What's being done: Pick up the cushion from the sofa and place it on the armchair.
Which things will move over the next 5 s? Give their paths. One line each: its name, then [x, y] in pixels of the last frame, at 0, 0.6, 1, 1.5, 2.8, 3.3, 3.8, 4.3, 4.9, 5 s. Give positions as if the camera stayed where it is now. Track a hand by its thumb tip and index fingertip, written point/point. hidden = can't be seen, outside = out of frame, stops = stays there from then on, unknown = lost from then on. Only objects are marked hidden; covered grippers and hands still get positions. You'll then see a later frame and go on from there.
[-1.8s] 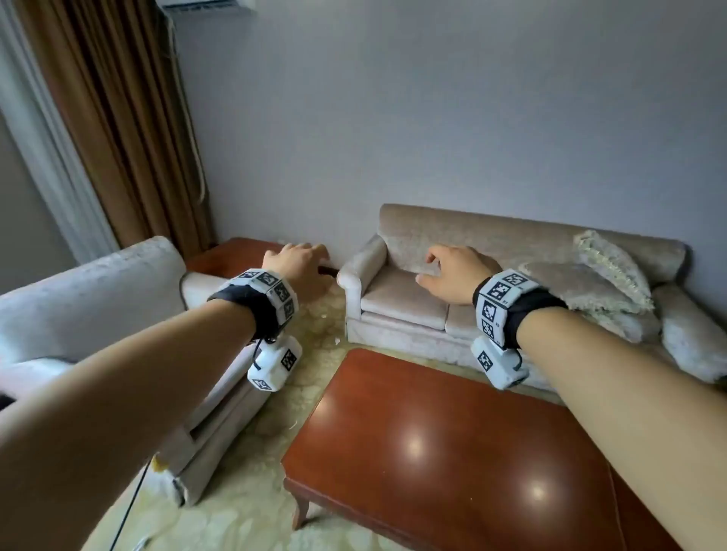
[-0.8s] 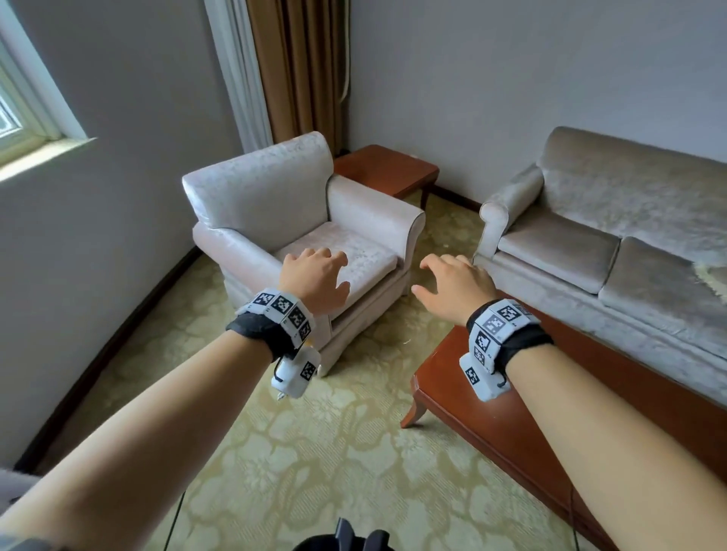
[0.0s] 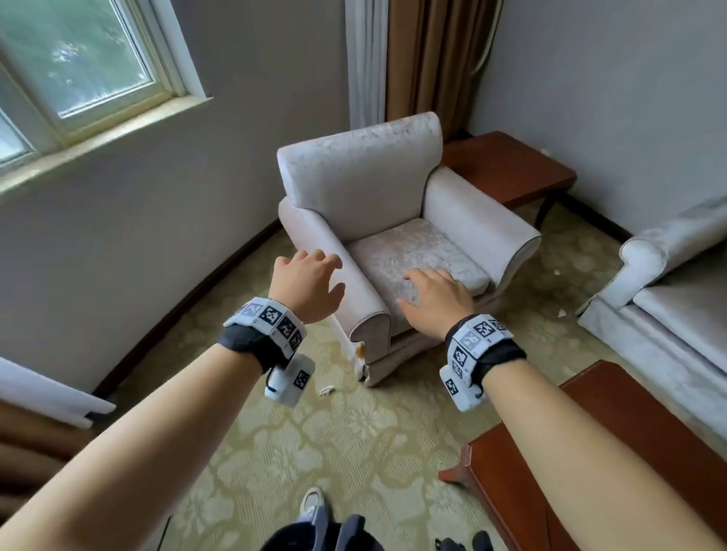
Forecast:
left hand: [344, 281]/[340, 264] [384, 210]/[385, 196] [472, 192]/[475, 182] [502, 164]/[502, 155] outside outside outside outside outside outside
right hand: [400, 298]/[405, 277] [429, 228]/[440, 215] [502, 208]/[514, 199] [533, 178]/[542, 171] outside outside outside outside outside outside

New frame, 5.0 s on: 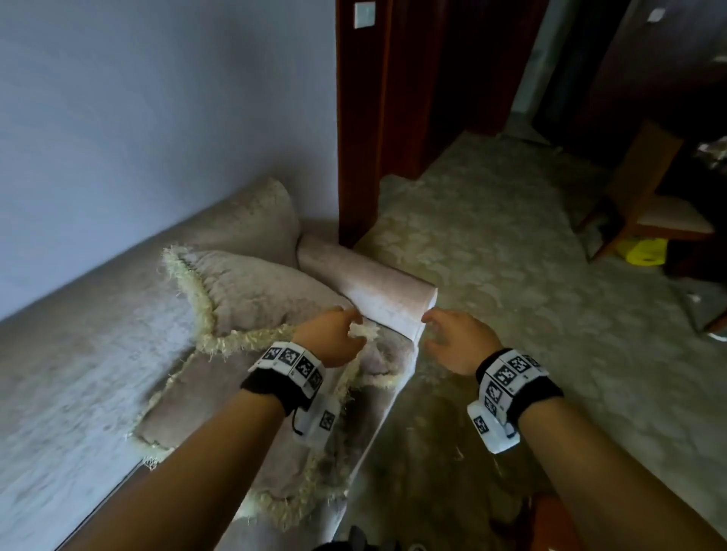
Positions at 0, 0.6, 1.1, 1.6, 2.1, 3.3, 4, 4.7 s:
beige fringed cushion: [264, 299] [264, 299] [279, 300] [274, 317] [271, 306] [256, 346] outside hidden
left hand: [367, 337]/[360, 321] [271, 265]/[260, 261] [257, 294]/[232, 266] [252, 322]/[219, 290] [246, 307]/[212, 272] [253, 379]/[176, 401] unknown
right hand: [422, 341]/[421, 322] [326, 263]/[322, 255] [328, 270]/[326, 266] [303, 280]/[312, 277] [305, 283]/[304, 266] [244, 293]/[235, 274] outside unknown

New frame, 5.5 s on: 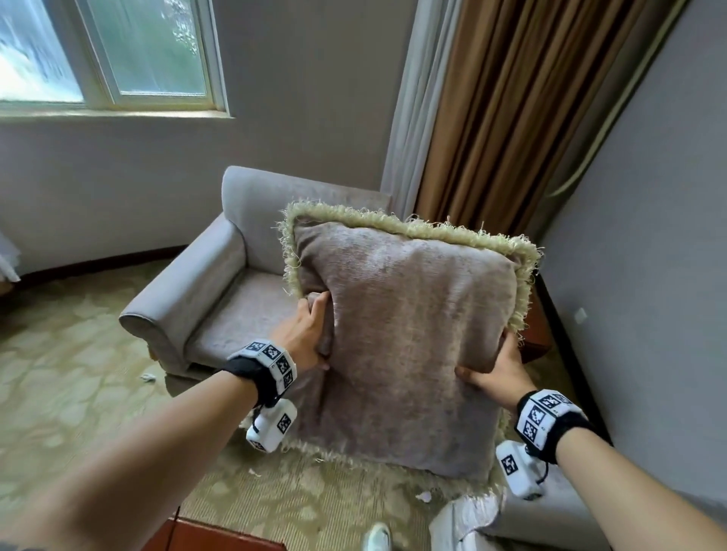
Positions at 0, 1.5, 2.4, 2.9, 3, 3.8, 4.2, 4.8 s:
beige fringed cushion: [403, 343] [270, 200] [299, 229] [294, 247] [294, 245] [292, 233] [290, 210] [289, 226]
left hand: [329, 375]/[328, 295] [237, 221]/[232, 194] [263, 252]/[268, 229] [260, 266]/[259, 248] [254, 267]/[256, 244] [267, 246]/[267, 220] [266, 227]/[259, 204] [252, 237]/[261, 218]
right hand: [454, 370]/[493, 329] [303, 218]/[332, 204] [317, 249]/[342, 238] [314, 269]/[337, 256] [315, 269]/[334, 254] [315, 248]/[342, 239] [323, 233]/[348, 222] [319, 243]/[339, 236]

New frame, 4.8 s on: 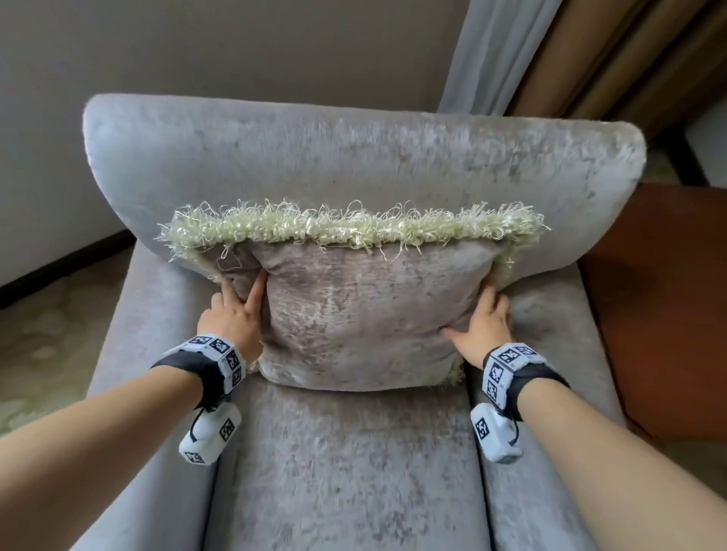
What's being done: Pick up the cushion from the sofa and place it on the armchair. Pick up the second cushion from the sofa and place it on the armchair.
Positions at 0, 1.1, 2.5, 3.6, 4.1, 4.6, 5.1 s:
beige fringed cushion: [358, 307] outside hidden hidden hidden hidden hidden

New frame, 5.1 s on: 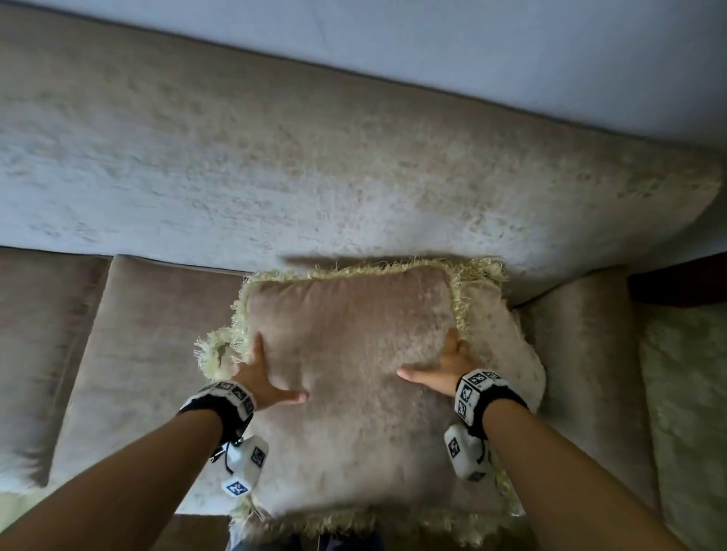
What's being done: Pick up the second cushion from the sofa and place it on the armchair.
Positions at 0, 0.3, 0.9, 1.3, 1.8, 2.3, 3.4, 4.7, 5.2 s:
beige fringed cushion: [354, 386] [359, 389] [349, 377] [244, 315] outside outside outside outside outside
left hand: [313, 397]/[257, 329] [317, 409]/[269, 334] [303, 407]/[245, 330] [155, 392]/[30, 291] unknown
right hand: [397, 373]/[452, 330] [399, 375]/[443, 323] [395, 362]/[430, 297] [300, 320]/[353, 221] outside outside outside outside outside

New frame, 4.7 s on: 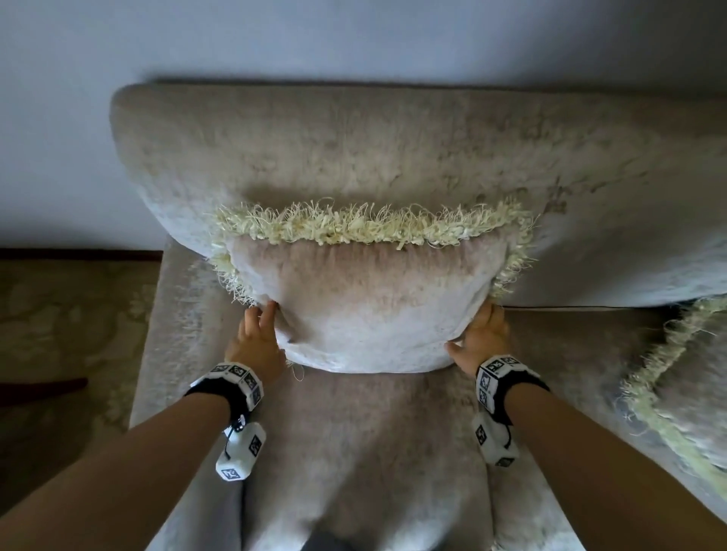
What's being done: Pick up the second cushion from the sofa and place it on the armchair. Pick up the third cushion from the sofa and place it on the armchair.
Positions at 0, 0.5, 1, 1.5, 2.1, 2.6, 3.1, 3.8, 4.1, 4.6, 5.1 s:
beige fringed cushion: [370, 295] [371, 293] [370, 293] [373, 273] stops
beige fringed cushion: [693, 392] [693, 392] [693, 392] [693, 392] [693, 392] [693, 392] [693, 392] [710, 406] [708, 404] [715, 411] [647, 427]
left hand: [280, 359]/[275, 308] [301, 322]/[345, 269] [297, 330]/[334, 279] [544, 410]/[564, 339] outside outside outside outside outside outside [668, 493]/[621, 412]
right hand: [447, 342]/[489, 297] [453, 333]/[428, 272] [485, 360]/[487, 291] outside outside outside outside outside outside outside outside

